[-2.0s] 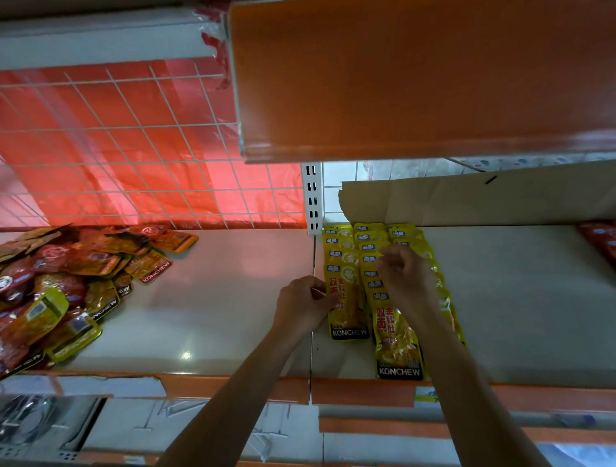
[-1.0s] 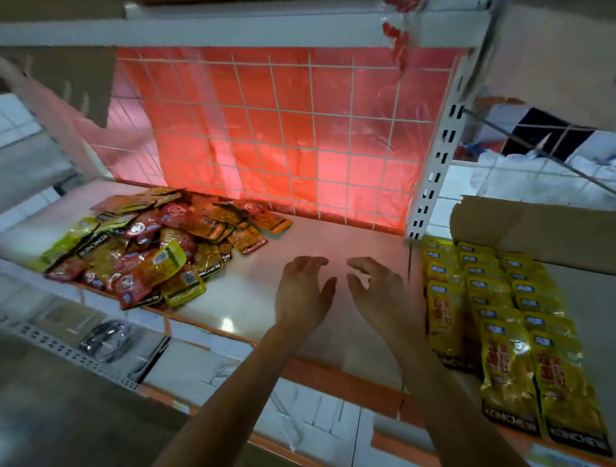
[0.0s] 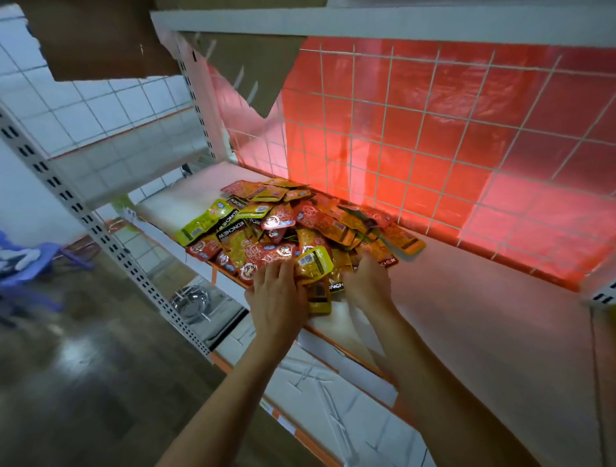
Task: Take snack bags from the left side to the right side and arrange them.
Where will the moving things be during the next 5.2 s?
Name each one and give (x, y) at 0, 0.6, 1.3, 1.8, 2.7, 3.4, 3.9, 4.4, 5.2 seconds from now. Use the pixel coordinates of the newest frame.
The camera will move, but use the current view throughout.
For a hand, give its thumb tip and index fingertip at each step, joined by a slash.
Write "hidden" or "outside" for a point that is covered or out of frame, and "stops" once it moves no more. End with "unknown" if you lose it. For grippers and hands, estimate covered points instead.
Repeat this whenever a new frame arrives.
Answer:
yellow snack bag: (340, 270) (467, 297) outside outside outside outside outside outside outside
red snack bag: (303, 266) (408, 274) (593, 381) outside outside outside outside outside outside
left hand: (297, 279)/(290, 258) (405, 286)/(384, 266) (596, 360)/(580, 353) outside outside outside outside outside outside
right hand: (346, 274)/(352, 265) (461, 322)/(469, 296) outside outside outside outside outside outside unknown

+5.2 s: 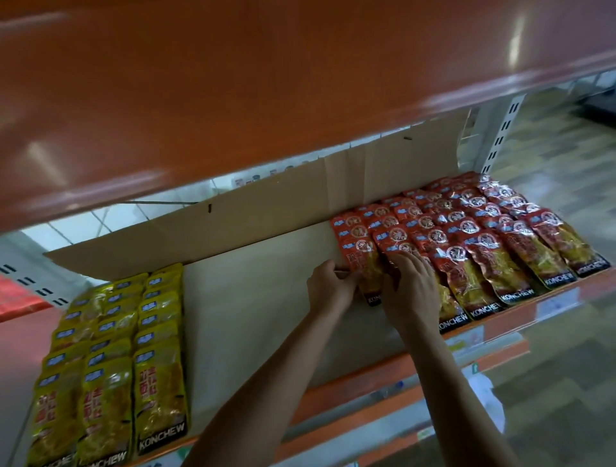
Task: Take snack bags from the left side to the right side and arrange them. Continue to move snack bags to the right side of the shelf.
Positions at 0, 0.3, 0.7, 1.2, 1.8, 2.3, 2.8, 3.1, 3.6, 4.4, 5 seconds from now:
red snack bag: outside outside outside outside outside outside outside outside outside (155, 339) (315, 310)
red snack bag: outside outside outside outside outside outside outside outside outside (209, 330) (367, 299)
left hand: (363, 268)/(351, 270) (363, 267)/(347, 269) (341, 271)/(331, 263) (197, 315)/(192, 304) outside outside outside outside outside (142, 328)/(142, 325) (301, 306)/(300, 302)
right hand: (389, 275)/(392, 253) (389, 273)/(392, 253) (358, 283)/(361, 258) (216, 327)/(212, 300) outside outside outside outside outside (198, 334)/(194, 316) (368, 292)/(375, 282)

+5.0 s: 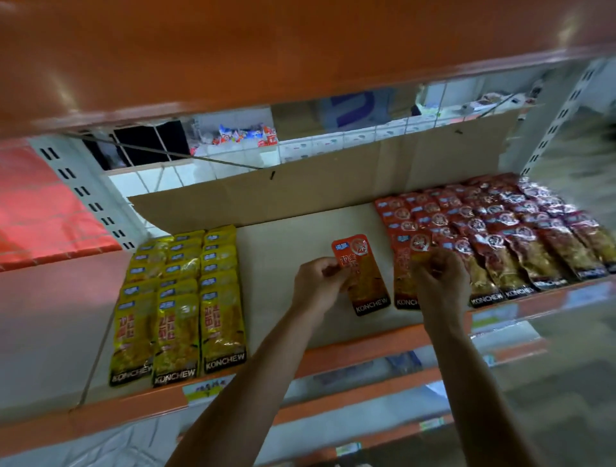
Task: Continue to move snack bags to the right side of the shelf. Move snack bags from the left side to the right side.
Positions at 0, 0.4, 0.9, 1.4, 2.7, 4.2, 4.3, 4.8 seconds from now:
red snack bag: (361, 274) (406, 272) (419, 265) (415, 239) (415, 239) hidden hidden hidden
red snack bag: (409, 271) (450, 266) (460, 261) (440, 264) (423, 256) hidden hidden hidden
left hand: (349, 270)/(349, 266) (397, 263)/(390, 259) (412, 256)/(399, 255) (419, 242)/(417, 249) (395, 257)/(389, 258) outside outside outside
right hand: (414, 262)/(421, 254) (456, 258)/(471, 245) (469, 252)/(481, 240) (442, 253)/(451, 235) (414, 265)/(408, 253) outside outside outside

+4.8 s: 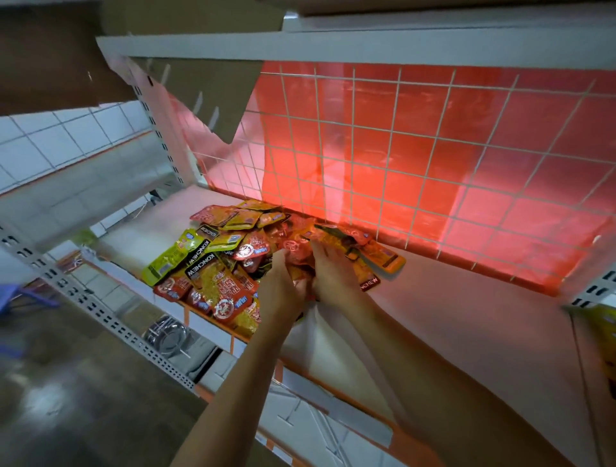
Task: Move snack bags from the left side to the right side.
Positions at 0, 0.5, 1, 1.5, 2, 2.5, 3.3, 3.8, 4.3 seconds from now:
red snack bag: (298, 276) (322, 272) (432, 297) outside outside outside outside outside outside
red snack bag: (306, 248) (358, 257) (508, 341) outside outside outside outside outside outside
left hand: (307, 278)/(286, 250) (313, 274)/(308, 261) (439, 303)/(429, 293) outside outside outside outside outside outside
right hand: (311, 278)/(314, 241) (356, 270)/(357, 268) (493, 322)/(490, 315) outside outside outside outside outside outside

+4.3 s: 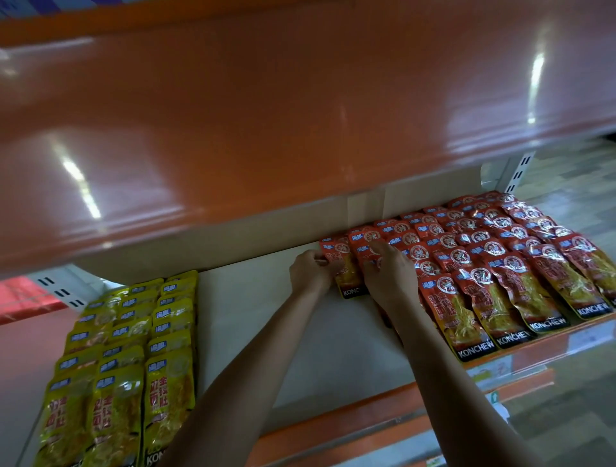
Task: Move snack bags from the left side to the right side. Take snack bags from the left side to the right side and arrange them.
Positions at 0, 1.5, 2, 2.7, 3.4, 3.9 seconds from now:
left hand: (341, 261)/(332, 258) (209, 282)/(207, 270) outside outside outside outside
right hand: (368, 258)/(373, 238) (222, 296)/(221, 271) outside outside outside outside

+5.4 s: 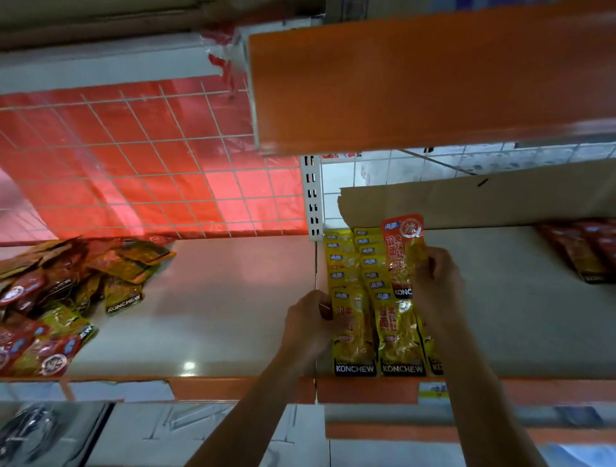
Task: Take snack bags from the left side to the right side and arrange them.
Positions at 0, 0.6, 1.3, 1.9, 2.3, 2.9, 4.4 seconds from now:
yellow snack bag: (352, 332) (355, 331) (356, 331) (356, 331) (372, 339) stops
red snack bag: (404, 254) (408, 254) (410, 253) (418, 262) (431, 275) (527, 276) (595, 268)
left hand: (353, 316)/(337, 310) (328, 284)/(330, 289) (343, 287)/(333, 293) (339, 291)/(330, 293) (382, 275)/(378, 268) (533, 271)/(500, 245) (592, 260)/(568, 252)
right hand: (424, 259)/(418, 251) (430, 260)/(418, 251) (435, 256)/(422, 248) (444, 265)/(429, 257) (459, 278)/(442, 271) (546, 277)/(529, 273) outside

